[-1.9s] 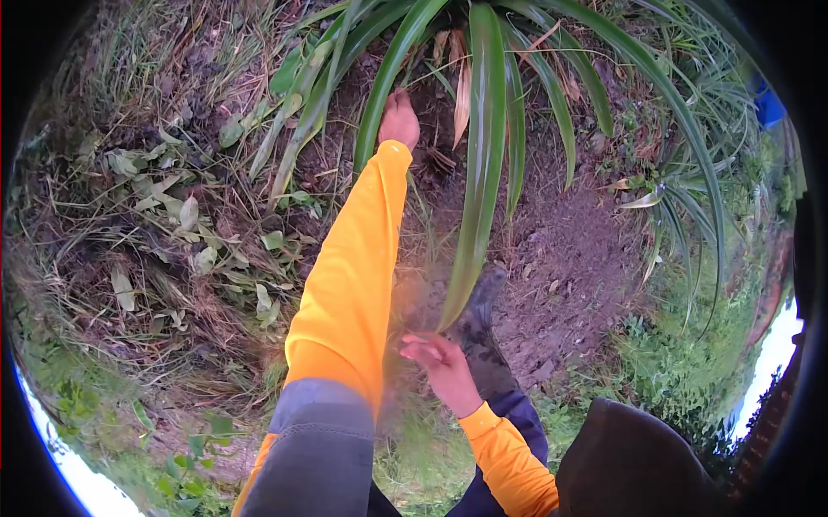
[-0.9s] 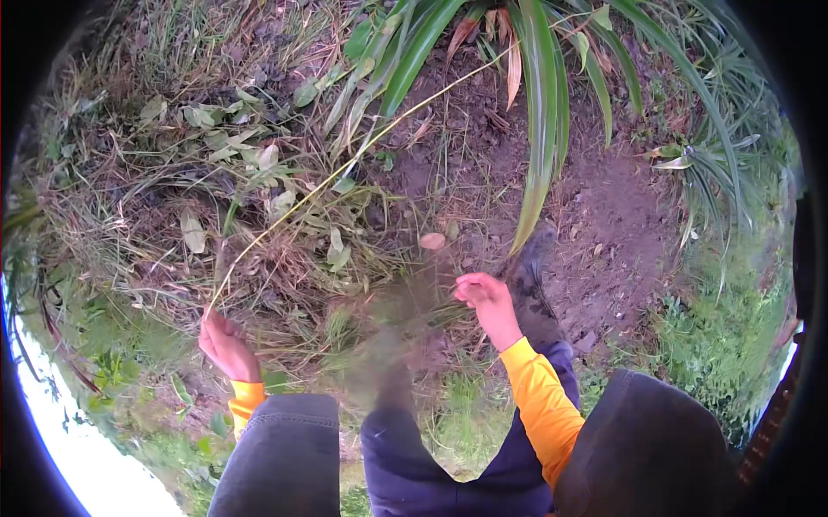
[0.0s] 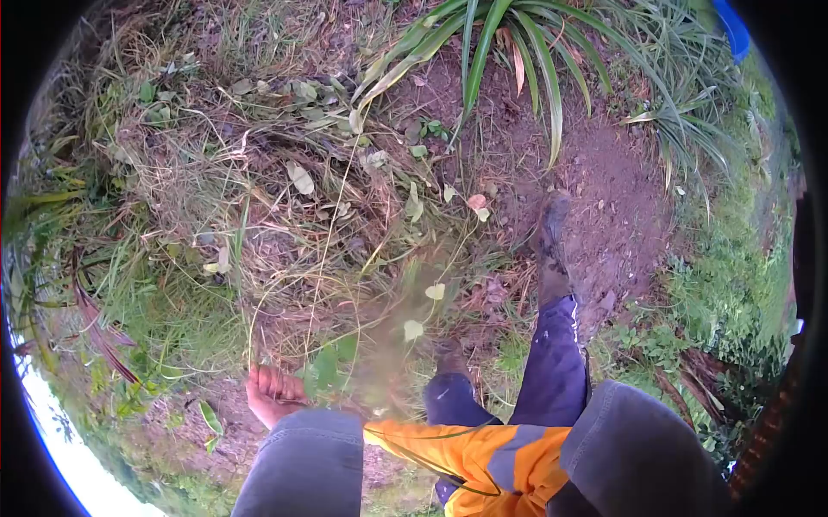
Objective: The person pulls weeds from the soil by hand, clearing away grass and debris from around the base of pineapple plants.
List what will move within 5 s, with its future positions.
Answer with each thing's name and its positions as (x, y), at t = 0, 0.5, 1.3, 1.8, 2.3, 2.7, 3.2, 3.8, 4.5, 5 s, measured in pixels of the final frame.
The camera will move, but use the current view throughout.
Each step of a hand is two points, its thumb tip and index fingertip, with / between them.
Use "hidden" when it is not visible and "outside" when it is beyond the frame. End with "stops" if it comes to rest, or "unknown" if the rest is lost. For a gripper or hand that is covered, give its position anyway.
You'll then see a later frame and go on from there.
long thin vine with leaves: (323, 271) (357, 259) (445, 264) (445, 264) (445, 264) (445, 264) (445, 264) (445, 264) hidden hidden
left hand: (249, 368)/(262, 391) (351, 374)/(367, 393) (209, 317)/(167, 302) (450, 126)/(431, 114) (438, 124)/(434, 126) (447, 134)/(444, 134) (463, 199)/(459, 188) (493, 208)/(486, 198) (505, 142)/(498, 145) (532, 153)/(523, 115)
right hand: (335, 406)/(335, 406) (383, 120)/(377, 134) (422, 276)/(437, 239) (502, 255)/(499, 254) (510, 233)/(505, 233) (503, 230)/(499, 229) (495, 218)/(492, 217) (543, 249)/(537, 249) (568, 242)/(563, 244) (570, 240)/(566, 241)

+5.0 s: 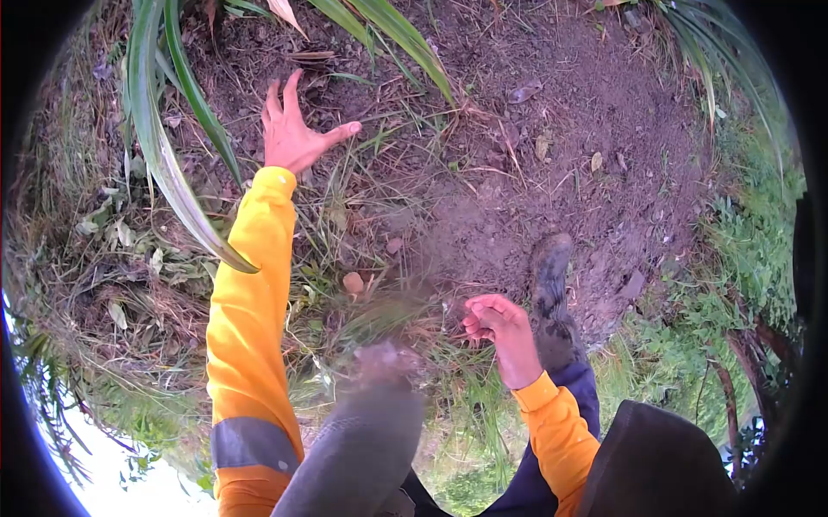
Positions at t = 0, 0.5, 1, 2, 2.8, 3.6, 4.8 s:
clump of loose grass debris: (347, 207) (384, 283) (436, 353) hidden hidden hidden hidden
left hand: (359, 135)/(299, 76) (403, 311)/(389, 289) (471, 138)/(457, 115) (573, 233)/(567, 217) (565, 46)/(537, 12) (601, 1)/outside (567, 0)/(560, 8)
right hand: (477, 306)/(469, 307) (486, 303)/(477, 302) (517, 308)/(507, 305) (671, 282)/(663, 278) (674, 216)/(667, 210) (624, 12)/(621, 4) (644, 42)/(644, 42)

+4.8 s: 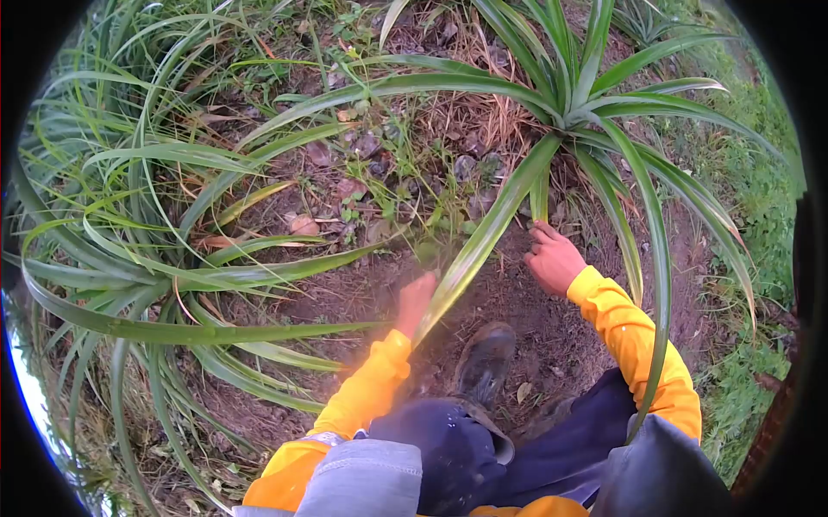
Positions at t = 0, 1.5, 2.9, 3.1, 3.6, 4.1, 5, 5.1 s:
bunch of leafy flowering weeds: (420, 200) (380, 223) (387, 262) (375, 308) (353, 471) (311, 513) hidden hidden
left hand: (434, 280)/(437, 282) (354, 270)/(350, 252) (357, 320)/(354, 307) (357, 379)/(351, 371) (334, 512)/(328, 507) outside (222, 350)/(223, 343) (231, 345)/(225, 338)
right hand: (536, 267)/(538, 263) (392, 268)/(375, 251) (448, 240)/(444, 221) (418, 279)/(414, 244) (445, 288)/(430, 270) (441, 285)/(430, 269) (445, 308)/(436, 293) (446, 317)/(438, 304)

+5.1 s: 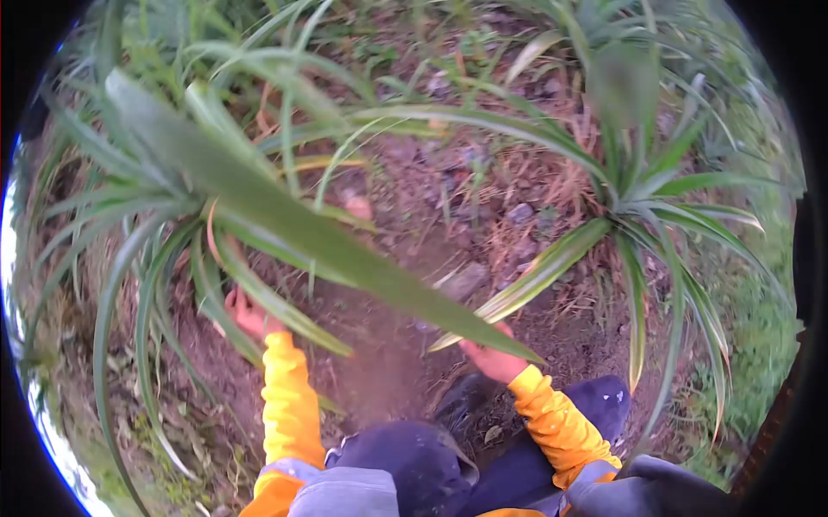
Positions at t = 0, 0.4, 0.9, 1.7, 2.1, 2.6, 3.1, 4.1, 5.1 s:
left hand: (239, 291)/(234, 282) (265, 297)/(261, 289) (262, 291)/(248, 280) (286, 309)/(282, 305) (255, 262)/(258, 266) (302, 305)/(271, 298) (320, 332)/(320, 330) (276, 321)/(273, 317) (284, 253)/(277, 243)
right hand: (465, 342)/(462, 328) (483, 342)/(482, 330) (480, 340)/(480, 331) (475, 341)/(474, 332) (478, 340)/(478, 331) (473, 341)/(474, 333) (381, 334)/(375, 317) (393, 335)/(394, 330) (455, 342)/(455, 338)

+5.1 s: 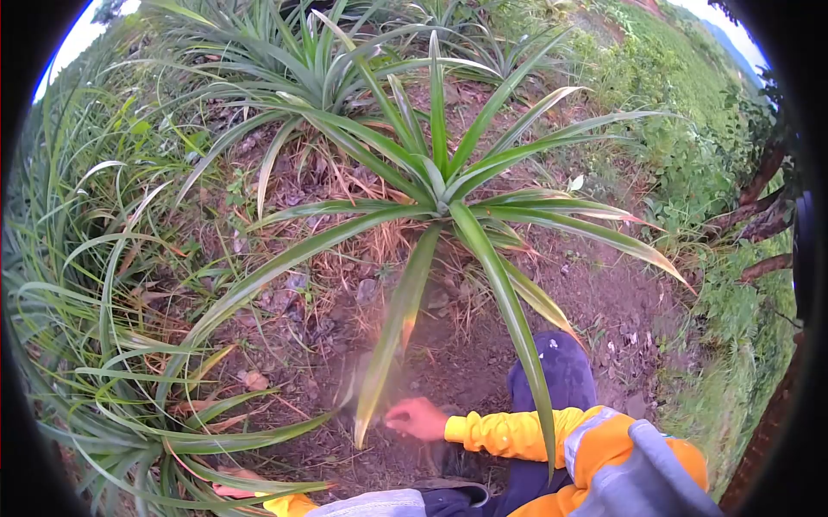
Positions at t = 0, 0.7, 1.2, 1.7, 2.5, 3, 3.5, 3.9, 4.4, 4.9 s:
small handful of grass and weeds: hidden hidden hidden hidden (274, 321) (291, 286) (291, 296) (275, 292) (272, 300) (265, 308)
left hand: (234, 445)/(224, 441) (197, 446)/(190, 443) (199, 461)/(192, 456) (267, 469)/(268, 463) (292, 324)/(281, 325) (298, 302)/(296, 305) (298, 301)/(295, 305) (281, 299)/(289, 299) (274, 301)/(289, 317) (267, 306)/(282, 318)
right hand: (388, 423)/(387, 419) (402, 417)/(402, 412) (393, 389)/(392, 382) (380, 284)/(379, 264) (348, 296)/(348, 294) (351, 215)/(337, 204) (361, 191)/(350, 165) (345, 205)/(346, 184) (339, 174)/(346, 178) (315, 167)/(320, 173)

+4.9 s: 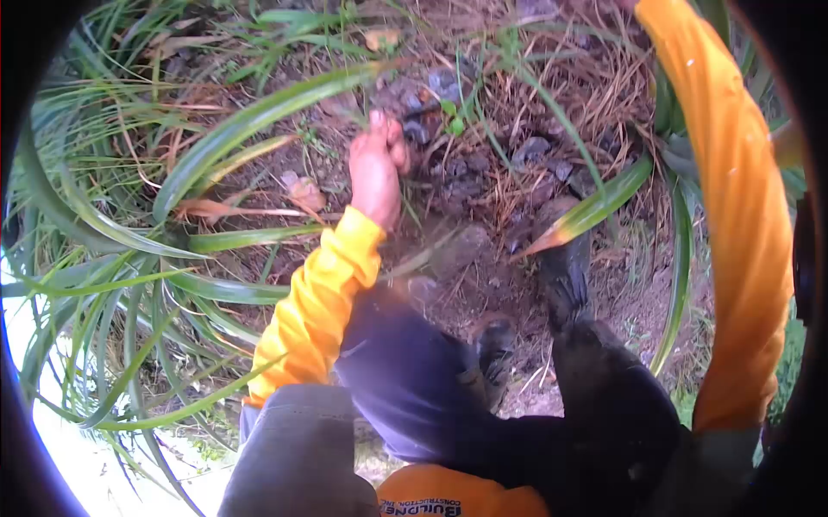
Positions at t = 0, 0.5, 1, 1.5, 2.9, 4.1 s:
small handful of grass and weeds: (371, 110) (312, 126) (313, 110) (411, 122) (354, 195) (296, 197)
left hand: (376, 108)/(395, 141) (360, 151)/(318, 111) (342, 114)/(323, 107) (452, 154)/(429, 116) (367, 198)/(359, 200) (313, 183)/(306, 195)
right hand: outside outside (517, 71)/(504, 41) (482, 72)/(489, 85) (474, 41)/(482, 39) (328, 129)/(316, 116)

